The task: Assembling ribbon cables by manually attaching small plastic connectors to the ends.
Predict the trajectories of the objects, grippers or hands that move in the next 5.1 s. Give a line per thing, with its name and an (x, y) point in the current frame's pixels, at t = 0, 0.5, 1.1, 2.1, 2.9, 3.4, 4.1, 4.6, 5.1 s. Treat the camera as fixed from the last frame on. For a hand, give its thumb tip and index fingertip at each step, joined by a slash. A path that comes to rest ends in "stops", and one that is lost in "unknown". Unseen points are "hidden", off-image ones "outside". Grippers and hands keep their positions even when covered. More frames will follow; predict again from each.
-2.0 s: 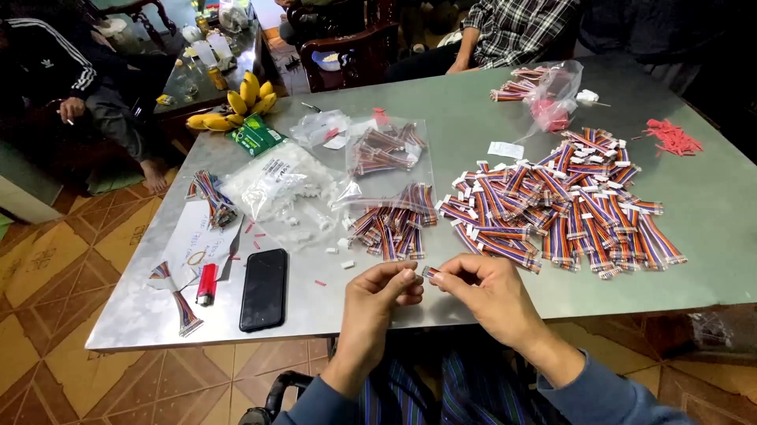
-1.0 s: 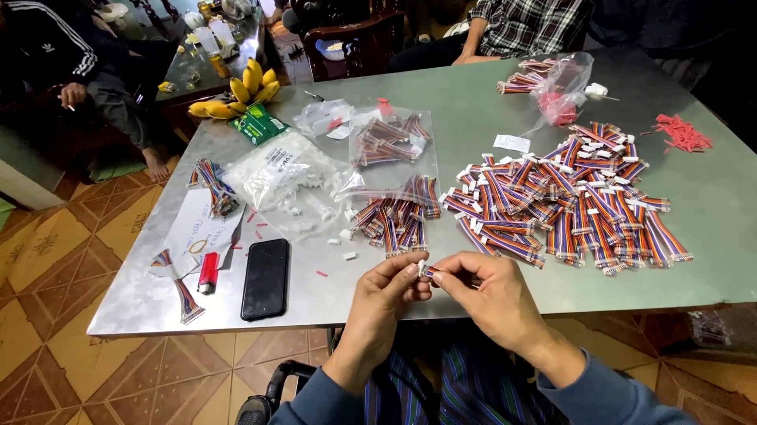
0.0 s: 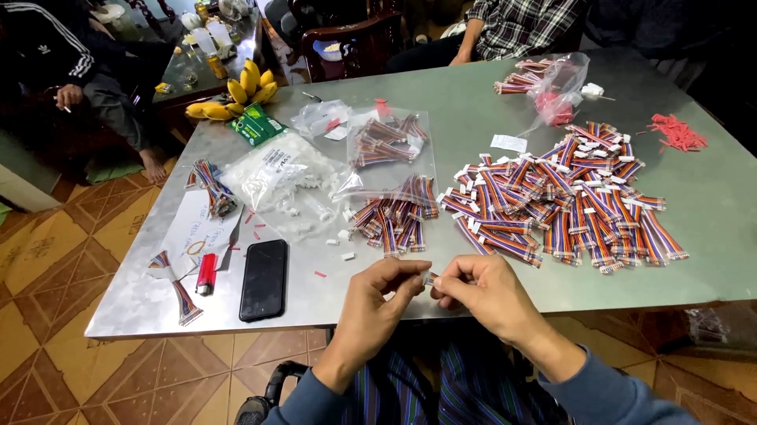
multicolored ribbon cable: (436, 281) (433, 284) (432, 283) (428, 284) (426, 277) (441, 268) (454, 255) (451, 254) (434, 277)
small white plastic connector: (427, 279) (423, 283) (422, 280) (421, 277) (429, 267) (433, 261) (444, 246) (443, 246) (424, 272)
multicolored ribbon cable: hidden hidden hidden hidden hidden hidden hidden (369, 242) (426, 261)
left hand: (419, 279)/(430, 267) (417, 281)/(428, 274) (418, 280)/(428, 271) (417, 268)/(421, 285) (414, 264)/(418, 280) (411, 263)/(411, 272) (360, 231)/(362, 219) (343, 236)/(364, 234) (416, 264)/(420, 279)
right hand: (434, 281)/(434, 294) (428, 286)/(431, 298) (426, 285)/(427, 291) (424, 278)/(424, 290) (418, 281)/(420, 291) (434, 270)/(437, 283) (448, 262)/(444, 267) (447, 259)/(443, 262) (431, 284)/(431, 286)

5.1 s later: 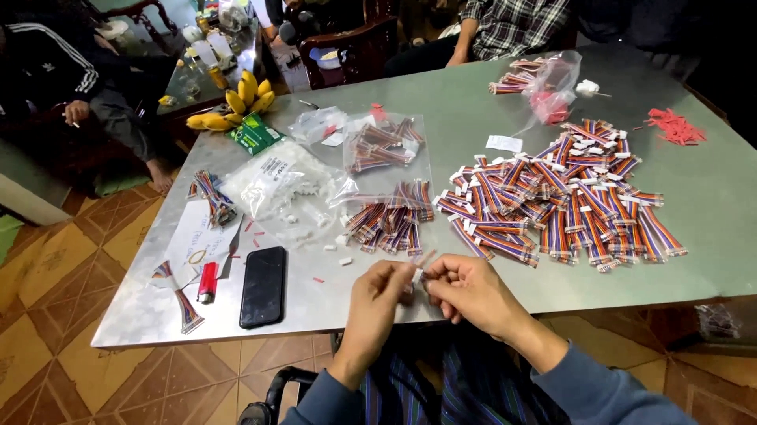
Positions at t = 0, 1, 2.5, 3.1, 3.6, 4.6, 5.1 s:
multicolored ribbon cable: (420, 263) (423, 257) (433, 277) (426, 307) (437, 318) (435, 288) (430, 270)
small white plastic connector: (345, 261) (345, 261) (345, 261) (345, 261) (345, 261) (345, 261) (385, 267)
left hand: (410, 267)/(414, 282) (410, 271)/(422, 273) (439, 303)/(414, 272) (426, 275)/(415, 286) (426, 281)/(419, 288) (413, 275)/(407, 261) (365, 264)/(366, 257)
right hand: (426, 286)/(425, 289) (428, 284)/(428, 294) (422, 274)/(436, 288) (420, 289)/(428, 301) (419, 298)/(432, 306) (420, 279)/(425, 289) (431, 276)/(432, 282)

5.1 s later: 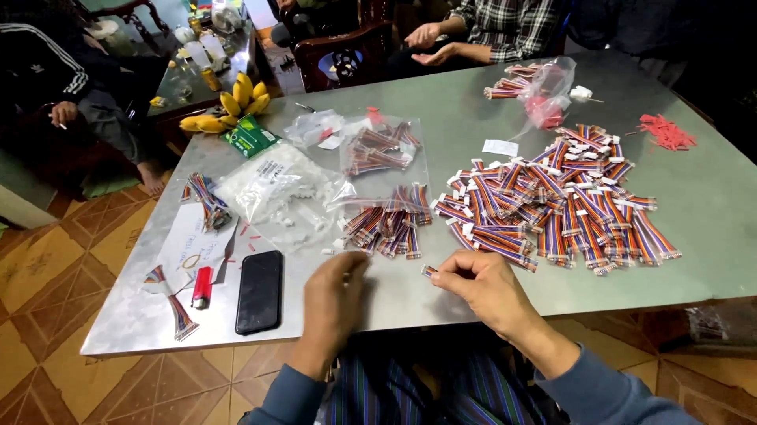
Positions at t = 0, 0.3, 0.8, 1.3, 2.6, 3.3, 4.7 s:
small white plastic connector: (389, 271) (418, 275) (415, 273) (417, 276) (421, 283) stops
left hand: (366, 266)/(368, 260) (415, 281)/(416, 274) (411, 273)/(419, 256) (413, 275)/(421, 261) (418, 281)/(425, 271) (420, 280)/(425, 271) (421, 282)/(426, 281)
right hand: (435, 279)/(436, 285) (430, 280)/(429, 290) (432, 280)/(428, 291) (430, 282)/(427, 296) (427, 291)/(433, 302) (435, 289)/(439, 306) (430, 286)/(430, 299)

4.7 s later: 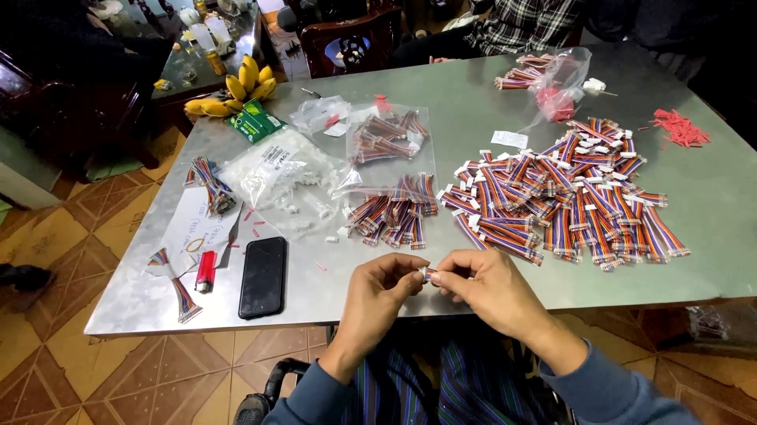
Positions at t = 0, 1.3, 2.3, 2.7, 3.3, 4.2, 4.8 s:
multicolored ribbon cable: (434, 275) (434, 277) (430, 278) (429, 282) (429, 277) (459, 290) (450, 268)
small white plastic connector: (423, 274) (423, 276) (423, 274) hidden hidden (436, 261) (440, 260)
left hand: (423, 271)/(429, 270) (420, 275)/(424, 265) (420, 266)/(424, 275) (420, 266)/(426, 278) (418, 266)/(418, 281) (416, 255)/(406, 246) (395, 202)/(392, 204)

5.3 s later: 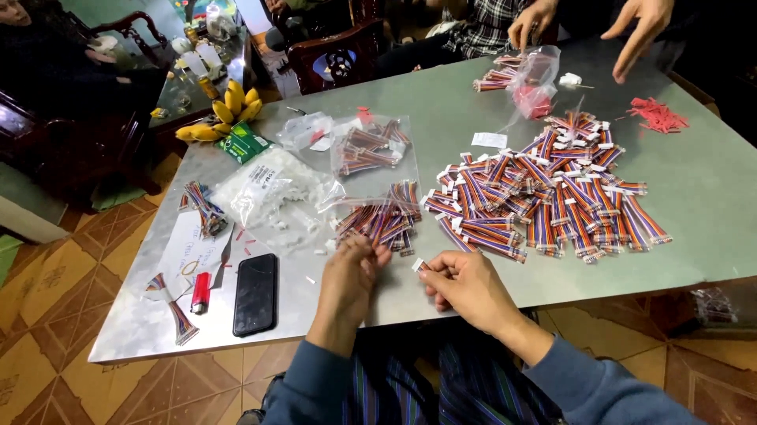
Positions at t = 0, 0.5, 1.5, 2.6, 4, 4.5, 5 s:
multicolored ribbon cable: (431, 273) (415, 283) hidden hidden hidden hidden hidden
multicolored ribbon cable: hidden (413, 265) (359, 266) (413, 271) (431, 329) (403, 285) (421, 278)
left hand: (368, 249)/(368, 241) (400, 267)/(404, 282) (366, 259)/(365, 258) (413, 290)/(392, 257) (414, 293)/(414, 300) (394, 278)/(390, 293) (314, 253)/(313, 249)
right hand: (425, 278)/(422, 285) (413, 281)/(409, 286) (452, 215)/(461, 190) (402, 284)/(412, 294) (416, 307)/(436, 311) (399, 289)/(399, 299) (415, 275)/(416, 285)

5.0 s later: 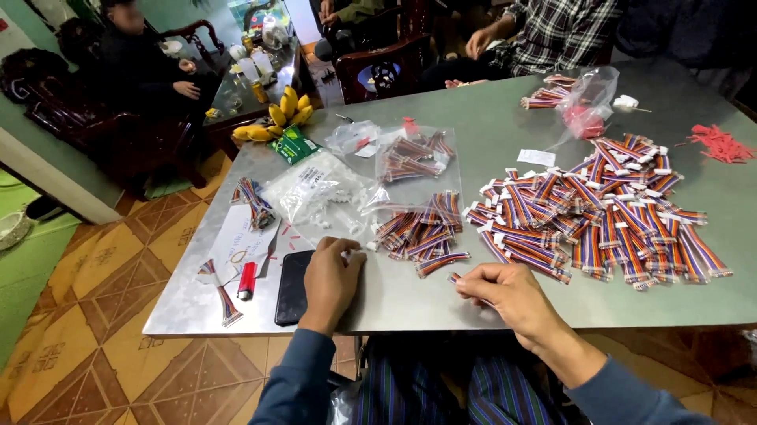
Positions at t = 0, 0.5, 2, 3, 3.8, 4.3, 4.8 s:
multicolored ribbon cable: (464, 287) (462, 280) (462, 290) (461, 296) (458, 294) (453, 295) (456, 302)
small white plastic connector: (354, 251) (426, 278) (449, 286) (450, 294) (447, 291) (445, 290) hidden
left hand: (359, 253)/(357, 249) (432, 286)/(429, 269) (446, 283)/(454, 277) (449, 294)/(454, 286) (444, 289)/(453, 284) (445, 282)/(447, 292) (441, 279)/(444, 298)
right hand: (458, 284)/(459, 293) (464, 282)/(468, 294) (464, 291)/(466, 309) (458, 298)/(461, 304) (454, 293)/(453, 305) stops

